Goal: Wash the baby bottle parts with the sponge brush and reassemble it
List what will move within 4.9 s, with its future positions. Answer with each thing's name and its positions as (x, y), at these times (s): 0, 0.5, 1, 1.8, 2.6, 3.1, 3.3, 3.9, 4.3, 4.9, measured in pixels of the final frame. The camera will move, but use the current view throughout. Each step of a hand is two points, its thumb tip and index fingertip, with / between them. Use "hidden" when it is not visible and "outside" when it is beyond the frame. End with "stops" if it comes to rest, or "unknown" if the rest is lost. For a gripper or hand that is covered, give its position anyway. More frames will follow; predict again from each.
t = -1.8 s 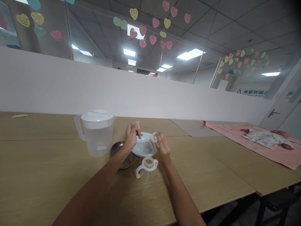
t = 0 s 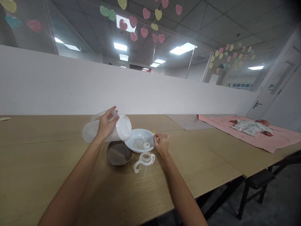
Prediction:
translucent lidded pitcher: (108, 129) (111, 132) (111, 134) (115, 136) (114, 134) (94, 133) (92, 135) (87, 138) stops
yellow sponge brush with green handle: (154, 133) (154, 133) (154, 133) (154, 133) (154, 133) (154, 133) (154, 133) (154, 133) (154, 133) (160, 141)
left hand: (120, 117)/(115, 107) (126, 120)/(123, 110) (124, 117)/(122, 108) (130, 117)/(133, 109) (119, 112)/(117, 104) (79, 112)/(68, 109) (75, 115)/(67, 112) unknown
right hand: (156, 136)/(154, 138) (155, 142)/(152, 144) (150, 157)/(150, 162) (150, 155)/(151, 160) (150, 154)/(150, 159) (150, 154)/(150, 159) (151, 154)/(150, 159) (156, 150)/(154, 150) (160, 147)/(161, 144) (161, 152)/(161, 146)

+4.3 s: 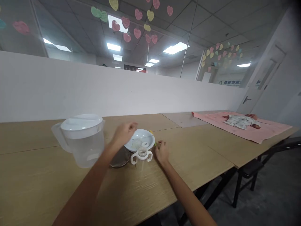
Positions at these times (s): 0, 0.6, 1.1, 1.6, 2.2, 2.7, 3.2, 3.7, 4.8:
yellow sponge brush with green handle: (153, 137) (157, 139) (170, 128) (147, 132) (144, 140) (146, 138) (149, 132) (147, 134) (147, 136)
silicone nipple with weighted straw: hidden hidden (134, 132) (134, 126) (133, 120) (135, 126) (123, 129) (114, 150) hidden
left hand: (134, 128)/(137, 127) (142, 147)/(143, 142) (139, 135)/(138, 126) (136, 128)/(134, 120) (134, 122)/(130, 117) (137, 127)/(132, 123) (124, 130)/(125, 128) (120, 142)/(119, 142) (138, 139)/(138, 132)
right hand: (158, 146)/(158, 142) (159, 150)/(159, 145) (168, 142)/(169, 136) (160, 145)/(154, 138) (161, 145)/(153, 140) (162, 144)/(156, 139) (162, 144)/(158, 138) (161, 145)/(157, 139) (161, 144)/(157, 140)

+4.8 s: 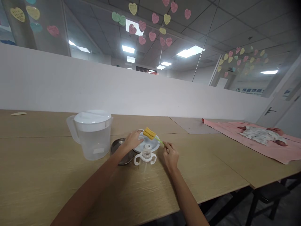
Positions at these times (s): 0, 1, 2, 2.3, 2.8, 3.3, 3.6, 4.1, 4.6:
yellow sponge brush with green handle: (153, 136) (154, 137) (153, 138) (155, 134) (156, 135) (155, 135) (154, 135) (154, 140) (151, 143)
clear plastic bottle cap: (141, 138) (139, 140) (146, 135) (137, 128) (124, 144) (122, 148) (122, 149) (122, 152) (122, 152)
left hand: (143, 139)/(143, 132) (140, 140)/(139, 142) (149, 140)/(149, 133) (139, 131)/(136, 125) (123, 146)/(125, 141) (124, 147)/(125, 143) (141, 143)/(140, 143) (143, 133)/(144, 133) (124, 143)/(128, 144)

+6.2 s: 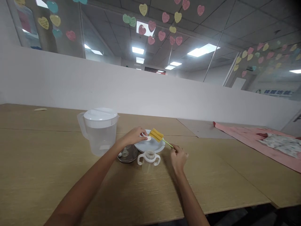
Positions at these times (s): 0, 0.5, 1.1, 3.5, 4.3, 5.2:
clear baby bottle with white handles: (149, 162) (149, 162) (149, 162) (151, 141) (144, 131) (145, 136)
yellow sponge brush with green handle: (161, 137) (162, 140) (163, 139) (183, 139) (160, 134) (168, 147)
white bottle collar ring: (147, 137) (127, 144) (125, 153) (130, 154) stops
left hand: (148, 139)/(147, 138) (128, 146)/(125, 146) (125, 150)/(126, 149) (152, 146)/(152, 135) (147, 134)/(152, 127) (148, 138)/(155, 133)
right hand: (174, 150)/(169, 145) (175, 151)/(171, 146) (176, 151)/(173, 147) (188, 152)/(192, 152) (178, 135)/(175, 142) (173, 145)/(175, 150)

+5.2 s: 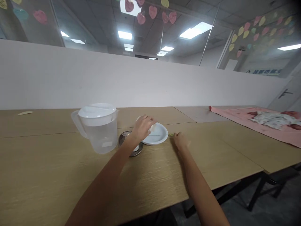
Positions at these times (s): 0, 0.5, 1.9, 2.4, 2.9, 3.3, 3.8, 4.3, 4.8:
clear baby bottle with white handles: (147, 128) (170, 155) (164, 154) stops
yellow sponge brush with green handle: (171, 136) hidden (170, 142) stops
silicone nipple with weighted straw: (124, 145) (124, 145) (132, 128) (149, 124) (153, 128) (152, 128) (151, 128) (153, 126) (155, 124)
thin wire straw brush: (157, 135) (157, 135) (169, 126) (169, 126) (169, 125) (167, 125) (167, 124) (167, 124) (169, 124)
left hand: (152, 130)/(158, 124) (172, 163)/(175, 153) (129, 130)/(129, 132) (150, 125)/(152, 128) (155, 130)/(154, 133) (154, 128)/(154, 129) (154, 128)/(152, 131) (155, 130)/(154, 133) (154, 125)/(154, 125)
right hand: (176, 133)/(177, 137) (169, 138)/(169, 141) (180, 123)/(179, 128) (179, 125)/(182, 126) (182, 122)/(184, 119) (179, 122)/(180, 119) stops

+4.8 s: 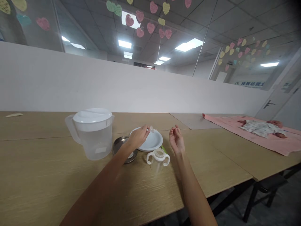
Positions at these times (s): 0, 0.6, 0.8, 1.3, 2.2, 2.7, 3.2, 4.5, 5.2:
silicone nipple with weighted straw: (150, 130) (151, 131) (150, 129) (150, 131) (150, 130) (152, 129) (151, 129) (157, 133) (155, 129)
left hand: (149, 131)/(149, 131) (150, 132)/(150, 134) (149, 131)/(150, 133) (149, 131)/(150, 133) (148, 131)/(149, 133) (150, 129)/(152, 132) (149, 130)/(151, 131) (156, 134)/(159, 134) (151, 130)/(154, 130)
right hand: (175, 129)/(176, 126) (167, 130)/(166, 129) (164, 130)/(162, 131) (163, 131)/(161, 133) (175, 127)/(171, 127) (171, 127)/(171, 131) (169, 130)/(169, 138) (165, 130)/(162, 130) (168, 129)/(171, 138)

